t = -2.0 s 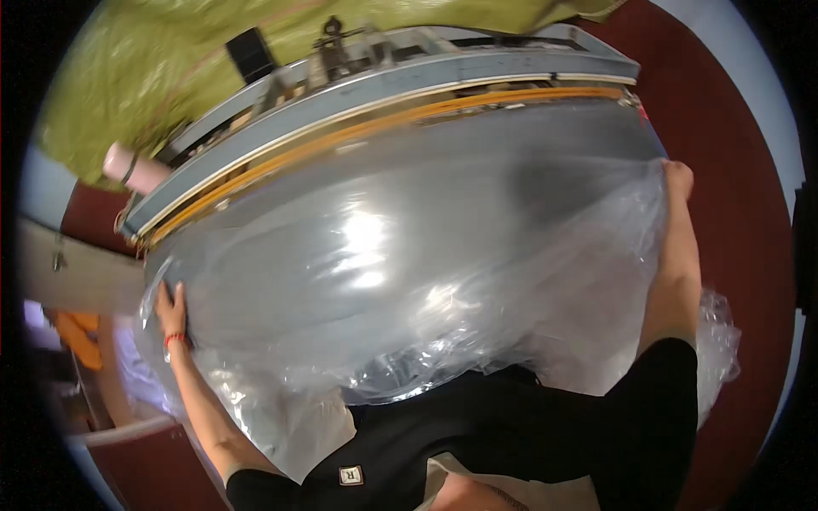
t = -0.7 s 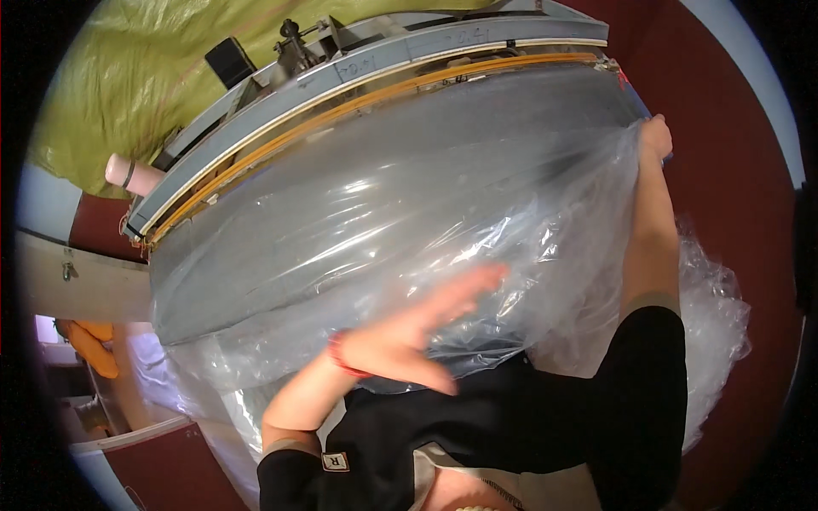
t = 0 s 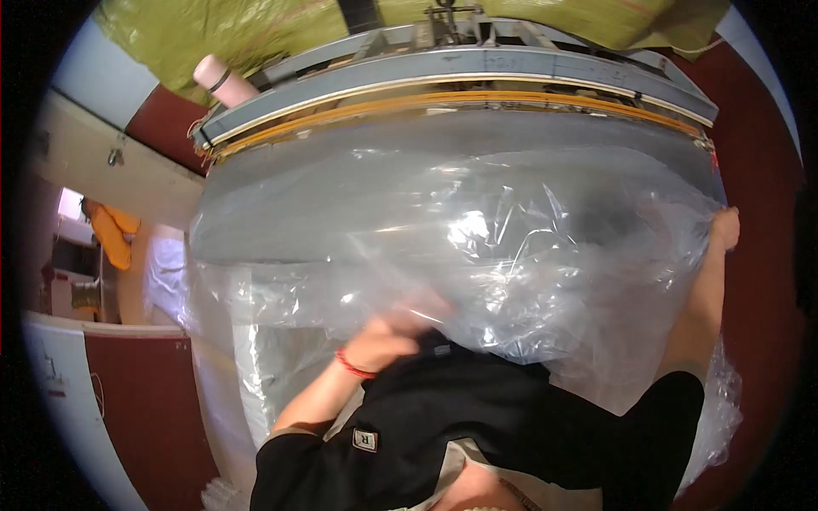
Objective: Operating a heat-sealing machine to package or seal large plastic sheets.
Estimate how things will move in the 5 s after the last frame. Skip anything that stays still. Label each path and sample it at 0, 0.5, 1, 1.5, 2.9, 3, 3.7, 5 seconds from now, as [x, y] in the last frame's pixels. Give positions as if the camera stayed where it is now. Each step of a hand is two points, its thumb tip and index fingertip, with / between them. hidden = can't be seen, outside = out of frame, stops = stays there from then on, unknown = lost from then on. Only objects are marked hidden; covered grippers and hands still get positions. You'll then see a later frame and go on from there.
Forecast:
large clear plastic sheet: [473, 262] [443, 253] [440, 258] [404, 232] [430, 245] [431, 244] [484, 229] [472, 228]
left hand: [415, 342]/[434, 302] [193, 215]/[214, 203] [317, 303]/[328, 288] [150, 188]/[161, 181] [314, 175]/[307, 165] [308, 156]/[300, 155] [238, 143]/[244, 150] [235, 166]/[235, 179]
right hand: [725, 207]/[730, 213] [726, 208]/[730, 215] [725, 204]/[728, 210] [729, 213]/[732, 218] [730, 210]/[733, 217] [738, 214]/[737, 219] [732, 171]/[729, 173] [728, 175]/[727, 177]

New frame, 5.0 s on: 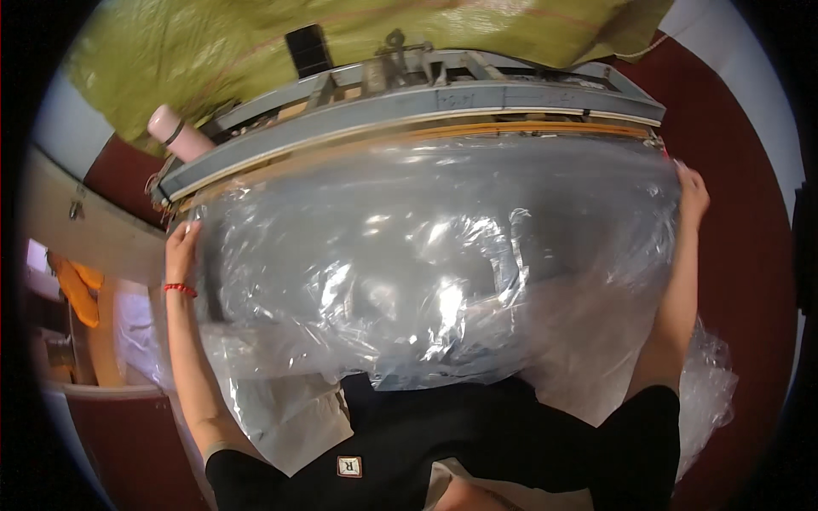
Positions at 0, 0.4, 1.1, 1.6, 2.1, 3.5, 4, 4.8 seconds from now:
large clear plastic sheet: [441, 268] [383, 328] [352, 372] [385, 322] [379, 300] [476, 303] [503, 286] [461, 337]
left hand: [196, 224]/[197, 237] [243, 247]/[250, 251] [252, 284]/[239, 301] [203, 353]/[203, 342] [198, 292]/[182, 274] [396, 259]/[405, 254] [620, 333]/[625, 321] [275, 447]/[319, 456]
right hand: [684, 168]/[683, 169] [653, 138]/[658, 125] [268, 278]/[258, 273] [568, 145]/[563, 145] [678, 191]/[679, 192] [667, 180]/[670, 187] [675, 184]/[674, 190] [675, 185]/[676, 188]

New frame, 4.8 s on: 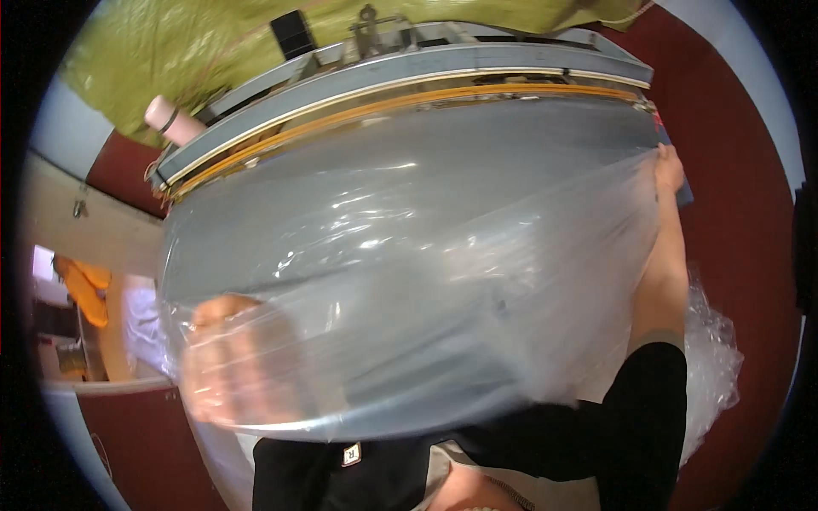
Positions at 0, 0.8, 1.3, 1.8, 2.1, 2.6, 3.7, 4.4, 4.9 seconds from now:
large clear plastic sheet: [441, 294] [406, 300] [393, 278] [384, 258] [379, 257] [379, 262] [435, 232] [429, 210] [383, 237]
left hand: [246, 389]/[284, 395] [364, 359]/[371, 320] [176, 312]/[182, 303] [210, 240]/[204, 203] [218, 253]/[202, 230] [237, 234]/[235, 230] [207, 187]/[212, 191] [196, 180]/[202, 181] [189, 190]/[185, 190]
right hand: [667, 149]/[670, 153] [665, 144]/[669, 150] [673, 151]/[677, 156] [673, 152]/[675, 157] [671, 150]/[674, 154] [672, 150]/[674, 154] [663, 122]/[664, 122] [640, 103]/[641, 107] [461, 55]/[470, 44]

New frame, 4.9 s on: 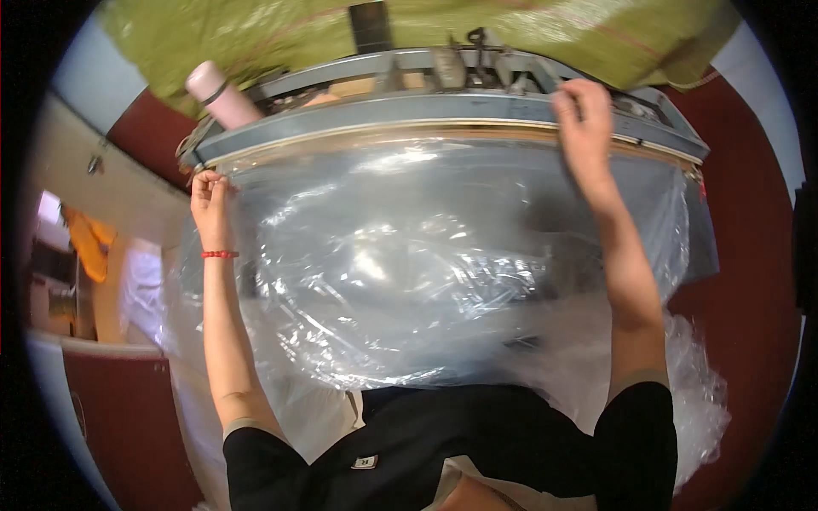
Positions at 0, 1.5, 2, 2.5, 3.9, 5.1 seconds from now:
large clear plastic sheet: [435, 268] [433, 311] [462, 301] [465, 284] [484, 277] [476, 278]
left hand: [221, 180]/[216, 180] [195, 250]/[192, 258] [328, 288]/[316, 251] [316, 209]/[318, 206] [287, 150]/[296, 152] [268, 190]/[260, 194]
right hand: [560, 102]/[570, 92] [674, 221]/[676, 222] [681, 230]/[682, 232] [679, 230]/[681, 232] [694, 208]/[690, 208] [674, 205]/[676, 207]

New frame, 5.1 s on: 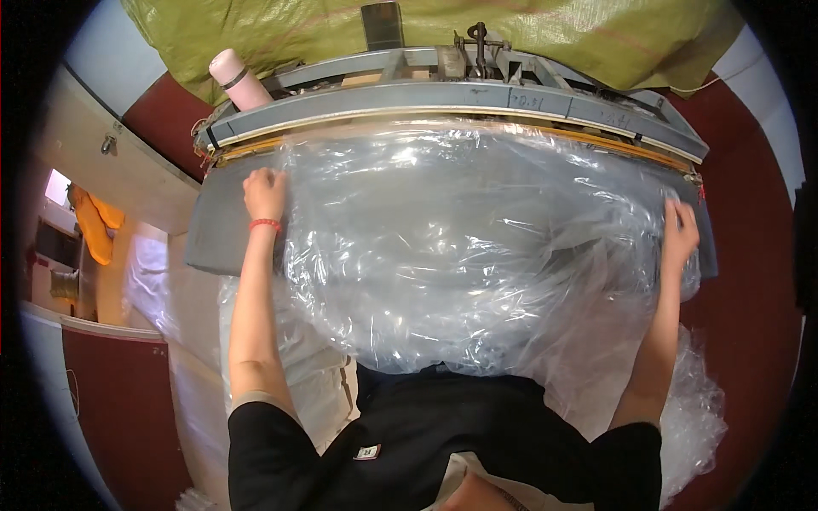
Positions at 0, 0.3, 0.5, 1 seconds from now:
large clear plastic sheet: [473, 262] [461, 277] [450, 305] [427, 329]
left hand: [280, 172]/[272, 175] [327, 181]/[331, 184] [345, 213]/[354, 216] [452, 306]/[457, 266]
right hand: [672, 203]/[674, 205] [653, 327]/[655, 327] [611, 236]/[616, 238] [419, 155]/[414, 159]

